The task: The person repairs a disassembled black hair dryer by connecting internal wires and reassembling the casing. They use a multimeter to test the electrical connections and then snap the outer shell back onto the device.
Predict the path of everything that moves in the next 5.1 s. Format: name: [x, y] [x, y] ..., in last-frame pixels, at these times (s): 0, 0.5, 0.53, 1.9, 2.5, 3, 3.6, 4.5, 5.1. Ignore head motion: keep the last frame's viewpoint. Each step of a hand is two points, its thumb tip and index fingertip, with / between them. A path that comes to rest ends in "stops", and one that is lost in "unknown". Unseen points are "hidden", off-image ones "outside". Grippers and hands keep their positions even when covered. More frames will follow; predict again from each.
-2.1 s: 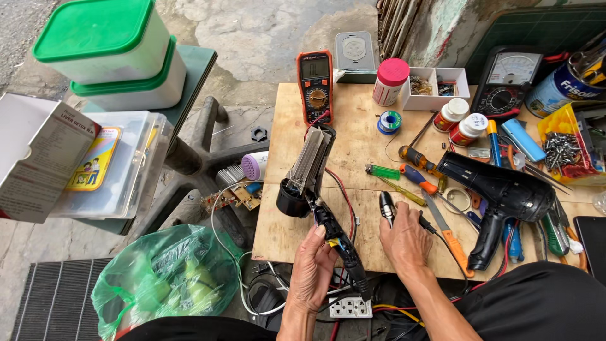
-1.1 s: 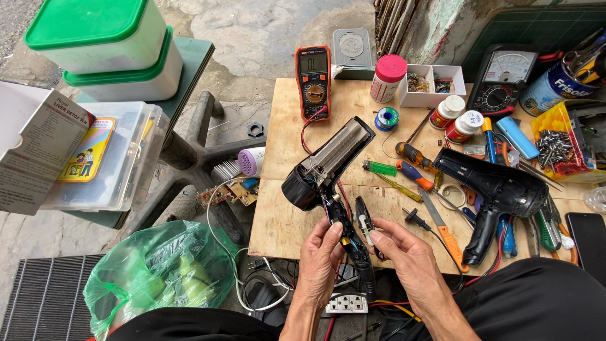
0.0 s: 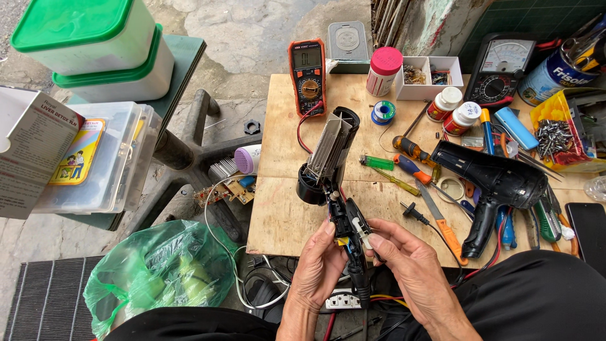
opened black hair dryer with exposed heater: [328, 182] [330, 184] [330, 184] [326, 184] [319, 182] [305, 186] [307, 185] [320, 183] [318, 181]
black switch cover with white buttons: [361, 227] [366, 228] [366, 228] [380, 232] [370, 213] [363, 200] [365, 203] [353, 204] [353, 204]
left hand: [335, 224]/[350, 210] [337, 225]/[350, 215] [337, 225]/[350, 216] [339, 225]/[345, 213] [333, 224]/[338, 213] [319, 222]/[322, 213] [317, 223]/[328, 209] [330, 225]/[341, 208] [330, 225]/[339, 210]
right hand: [373, 239]/[366, 222] [379, 241]/[372, 223] [379, 241]/[371, 223] [398, 235]/[391, 221] [393, 201]/[380, 206] [375, 203]/[378, 198] [364, 216]/[374, 210] [341, 240]/[339, 223] [340, 237]/[341, 224]

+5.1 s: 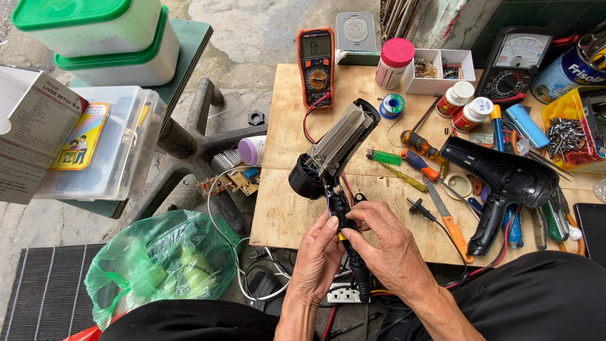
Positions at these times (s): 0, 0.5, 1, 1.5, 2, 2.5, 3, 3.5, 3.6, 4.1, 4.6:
opened black hair dryer with exposed heater: [325, 174] [324, 174] [322, 175] [307, 177] [309, 179] [317, 173] [317, 172] [324, 171] stops
black switch cover with white buttons: [361, 198] [361, 198] [367, 208] [371, 215] [368, 208] [386, 208] [371, 214] [360, 214] [358, 214] [349, 203] [350, 202]
left hand: [336, 219]/[345, 204] [337, 218]/[346, 203] [336, 217]/[343, 200] [323, 212]/[327, 200] [325, 213]/[329, 201] [334, 213]/[337, 198] [336, 218]/[335, 199] [342, 220]/[343, 200] [342, 221]/[343, 200] [344, 219]/[337, 198] [344, 219]/[337, 198]
right hand: [347, 232]/[348, 218] [347, 231]/[347, 219] [349, 226]/[344, 221] [376, 235]/[375, 213] [363, 218]/[378, 208] [399, 204]/[380, 200] [378, 209]/[359, 200] [361, 216]/[357, 203] [360, 216]/[357, 204] [351, 216]/[350, 202] [353, 214]/[352, 202]

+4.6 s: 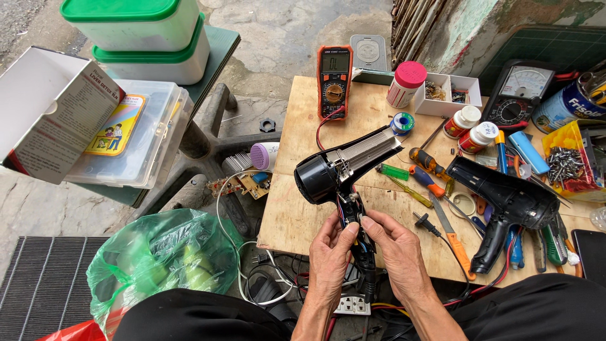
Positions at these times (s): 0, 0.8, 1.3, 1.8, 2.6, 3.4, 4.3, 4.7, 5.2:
opened black hair dryer with exposed heater: [339, 177] [342, 179] [343, 179] [339, 178] [321, 178] [330, 177] [333, 174] stops
black switch cover with white buttons: [361, 210] [361, 212] [363, 212] [359, 212] [346, 222] [361, 213] [363, 210] [365, 212] [369, 213]
left hand: [355, 226]/[348, 206] [356, 228]/[352, 209] [355, 228]/[353, 208] [350, 226]/[351, 205] [334, 232]/[347, 204] [350, 223]/[347, 204] stops
right hand: [364, 222]/[362, 211] [362, 223]/[361, 213] [360, 224]/[360, 216] [355, 230]/[359, 212] [349, 235]/[357, 211] [361, 235]/[363, 209] [368, 229]/[363, 209] [374, 227]/[369, 210] [376, 228]/[372, 210]

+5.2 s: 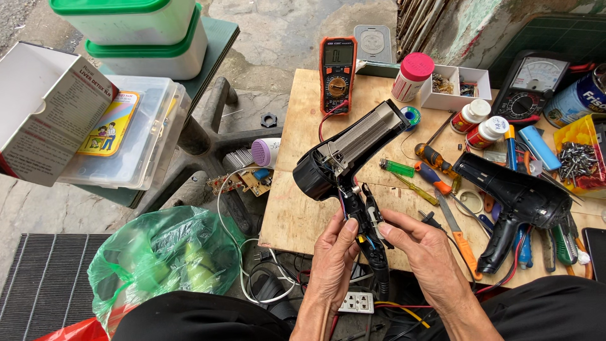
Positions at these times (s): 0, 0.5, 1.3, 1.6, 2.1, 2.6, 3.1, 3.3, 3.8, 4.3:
left hand: [355, 222]/[356, 200] [356, 223]/[353, 201] [355, 222]/[352, 200] [354, 221]/[354, 200] [351, 225]/[362, 209] [345, 232]/[359, 206] [340, 236]/[356, 212] [344, 235]/[361, 214] [355, 230]/[359, 215] [358, 229]/[361, 210]
right hand: [381, 228]/[376, 210] [377, 230]/[372, 212] [378, 228]/[375, 212] [381, 227]/[376, 211] [389, 229]/[379, 214] [389, 239]/[373, 222] [386, 245]/[372, 227] [383, 244]/[369, 224] [378, 240]/[375, 220] [376, 236]/[373, 220]

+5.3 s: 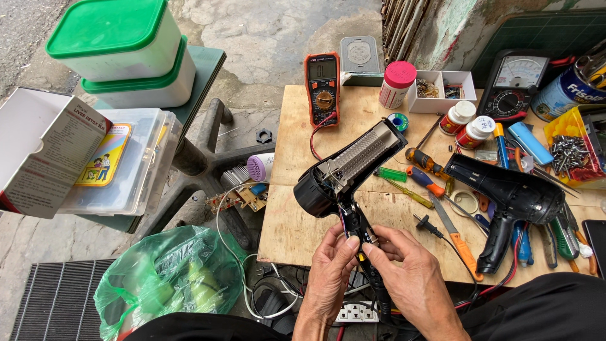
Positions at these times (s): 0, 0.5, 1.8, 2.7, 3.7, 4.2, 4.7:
opened black hair dryer with exposed heater: [336, 188] [337, 188] [320, 198] [313, 229] [323, 210] stops
black switch cover with white buttons: [367, 228] [365, 229] [357, 230] [344, 243] [356, 235] [357, 238] [353, 238]
left hand: [356, 241]/[354, 223] [355, 240]/[352, 220] [352, 242]/[350, 216] [346, 229]/[350, 228] [324, 233]/[330, 248] [329, 226]/[301, 196] [321, 216]/[306, 196]
right hand: [368, 247]/[369, 230] [368, 246]/[364, 232] [365, 250]/[373, 225] [353, 262]/[359, 235] [363, 250]/[365, 229] [362, 244]/[357, 231] [360, 244]/[353, 250]

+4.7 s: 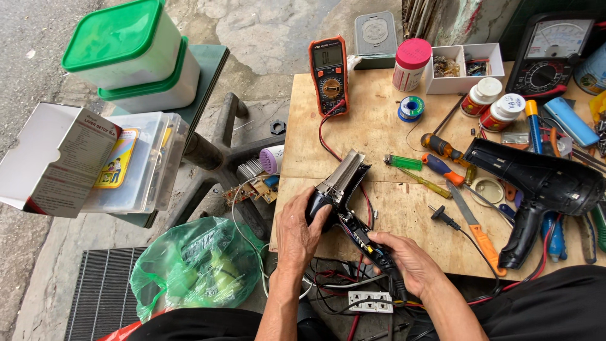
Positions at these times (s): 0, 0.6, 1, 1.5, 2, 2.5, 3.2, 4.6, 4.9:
black switch cover with white buttons: [363, 230] [361, 230] [362, 232] [346, 242] [348, 243] [346, 243] [347, 240] hidden hidden
left hand: [328, 209]/[313, 188] [327, 206]/[300, 188] [350, 259]/[354, 255] [345, 266]/[353, 264] [334, 263]/[357, 265] [333, 264]/[353, 265] [324, 239]/[340, 239] [330, 228]/[343, 227] [342, 229]/[347, 234]
right hand: [369, 236]/[364, 242] [370, 236]/[364, 242] [367, 239]/[361, 240] [346, 245]/[346, 254] [347, 248]/[348, 264] [345, 249]/[343, 257] [347, 246]/[345, 233] [347, 224]/[344, 227] [348, 228]/[349, 229]

